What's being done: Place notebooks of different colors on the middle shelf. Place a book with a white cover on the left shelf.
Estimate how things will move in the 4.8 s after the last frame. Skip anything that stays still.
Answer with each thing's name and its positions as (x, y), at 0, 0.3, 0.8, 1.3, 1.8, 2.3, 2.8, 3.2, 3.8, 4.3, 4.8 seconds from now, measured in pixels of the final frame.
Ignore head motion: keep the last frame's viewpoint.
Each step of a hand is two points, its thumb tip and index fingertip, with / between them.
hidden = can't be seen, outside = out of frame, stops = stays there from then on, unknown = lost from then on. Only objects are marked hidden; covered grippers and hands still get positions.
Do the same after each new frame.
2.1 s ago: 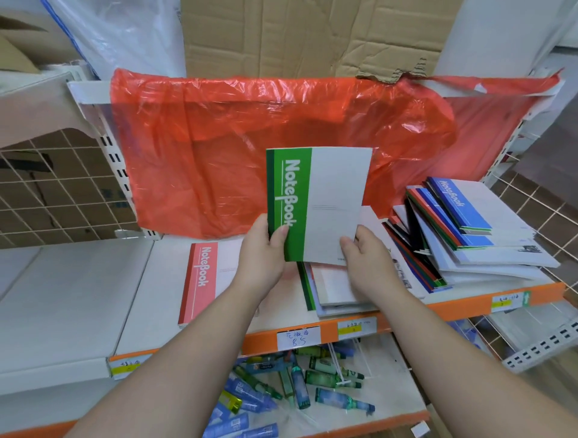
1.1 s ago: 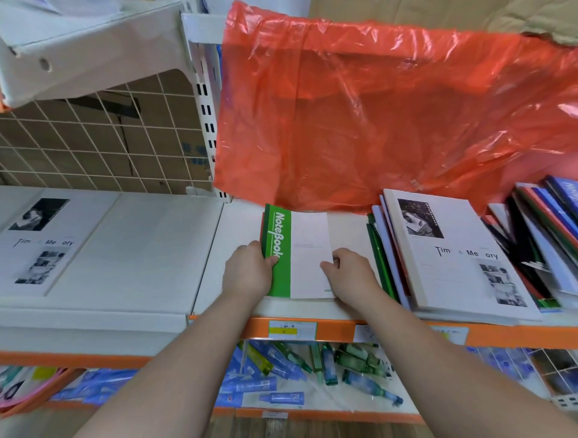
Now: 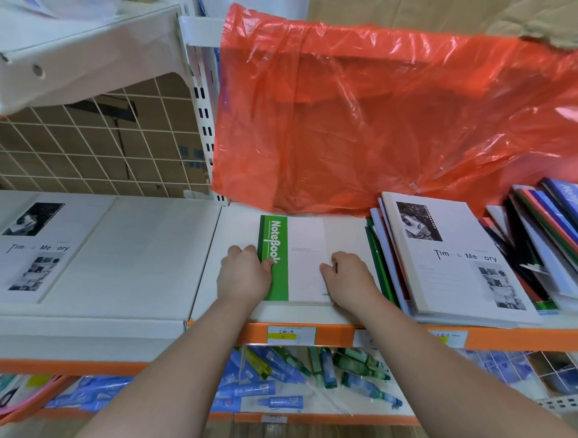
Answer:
white Time & Memory book with beige spine: (453, 255) (453, 255) (453, 255) (451, 255) (450, 265) (465, 254) (382, 248) (299, 264) (100, 287) (64, 251) (78, 243)
left hand: (270, 255)/(255, 260) (333, 247)/(317, 216) (418, 264)/(397, 231) (431, 265)/(416, 271) (421, 254)/(403, 247) (426, 240)/(421, 234) (351, 247)/(345, 238) (259, 276)/(250, 268) outside outside outside
right hand: (324, 262)/(331, 271) (346, 248)/(353, 232) (448, 259)/(456, 245) (484, 271)/(504, 273) (495, 267)/(506, 272) (530, 260)/(544, 279) (454, 242)/(442, 243) (361, 250)/(353, 247) (126, 272)/(127, 277) (73, 237)/(75, 238) (61, 238)/(71, 238)

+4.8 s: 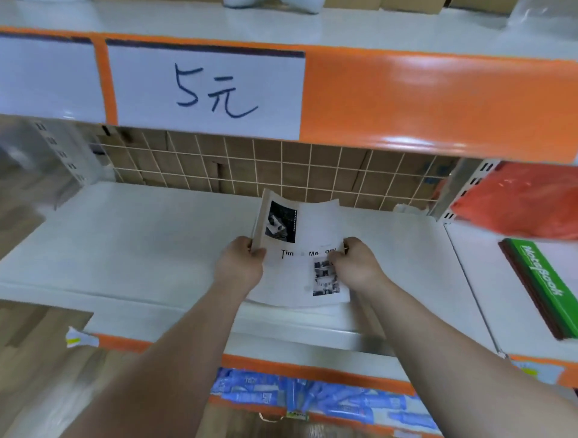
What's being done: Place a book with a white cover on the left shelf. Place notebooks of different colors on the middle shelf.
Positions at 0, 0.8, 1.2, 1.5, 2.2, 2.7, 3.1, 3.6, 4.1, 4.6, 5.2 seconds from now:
white Time & Memory book with beige spine: (300, 252) (299, 255) (297, 255) (298, 256) (286, 229) stops
left hand: (261, 247)/(256, 253) (256, 250)/(241, 252) (251, 252)/(240, 258) (250, 253)/(239, 257) (440, 273)/(420, 240) outside outside outside outside outside outside
right hand: (334, 252)/(334, 252) (330, 260)/(340, 265) (328, 260)/(337, 266) (327, 260)/(336, 266) (459, 290)/(465, 265) outside outside outside outside outside outside

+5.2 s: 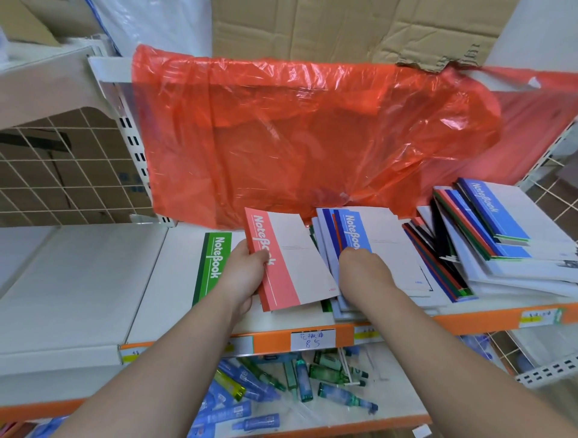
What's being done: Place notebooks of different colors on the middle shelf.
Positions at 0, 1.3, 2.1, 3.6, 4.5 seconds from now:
right hand: (350, 268)/(352, 254) (345, 273)/(345, 254) (336, 271)/(330, 255) (319, 250)/(327, 253) (279, 279)/(279, 270)

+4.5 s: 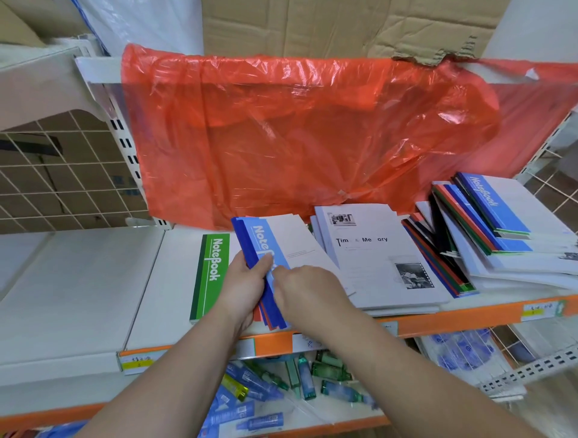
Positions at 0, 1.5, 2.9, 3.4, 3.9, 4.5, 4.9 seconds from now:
bunch of red and blue NoteBook notebooks: (284, 262) (364, 213) (234, 267) (237, 271) (237, 273) (233, 266) (233, 266)
left hand: (272, 253)/(275, 246) (339, 220)/(334, 209) (202, 259)/(198, 260) (206, 264)/(201, 270) (206, 268)/(200, 277) (229, 248)/(216, 236) (266, 263)/(251, 235)
right hand: (279, 281)/(278, 271) (382, 225)/(380, 214) (256, 259)/(260, 255) (257, 262)/(261, 262) (255, 266)/(262, 265) (255, 253)/(266, 238) (270, 262)/(281, 238)

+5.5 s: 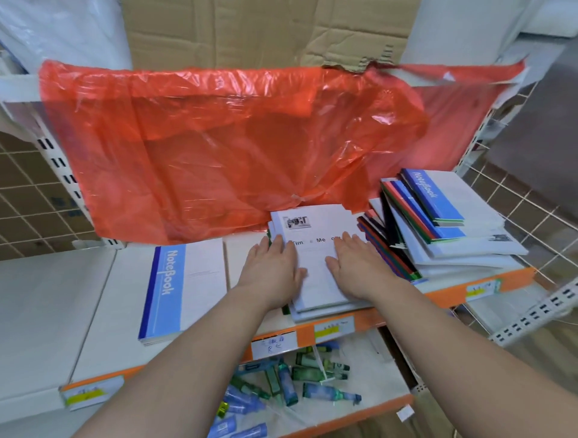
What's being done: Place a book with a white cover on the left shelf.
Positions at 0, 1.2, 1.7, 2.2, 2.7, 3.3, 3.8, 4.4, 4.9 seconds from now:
white Time & Memory book with pale blue spine: (321, 253) (310, 262) (98, 318) outside outside outside outside outside outside
left hand: (303, 266)/(288, 246) (271, 258)/(264, 254) outside outside outside outside outside outside outside
right hand: (328, 255)/(337, 235) (348, 256)/(341, 263) (120, 310)/(117, 315) outside outside outside outside outside outside

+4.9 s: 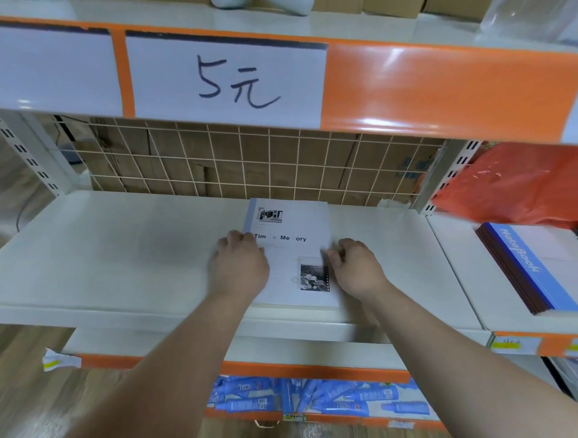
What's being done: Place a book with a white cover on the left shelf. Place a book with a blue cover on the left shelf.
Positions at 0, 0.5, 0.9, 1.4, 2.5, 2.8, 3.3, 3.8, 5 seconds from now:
white Time & Memory book with pale blue spine: (289, 251) (263, 230) stops
pale blue Fine Day book: outside outside outside outside outside outside outside outside (429, 268)
left hand: (258, 246)/(246, 245) (428, 264)/(404, 235) outside/(560, 265) outside outside outside outside outside (404, 267)/(391, 271)
right hand: (331, 249)/(338, 254) (447, 271)/(446, 246) outside outside outside outside outside outside (462, 269)/(469, 272)

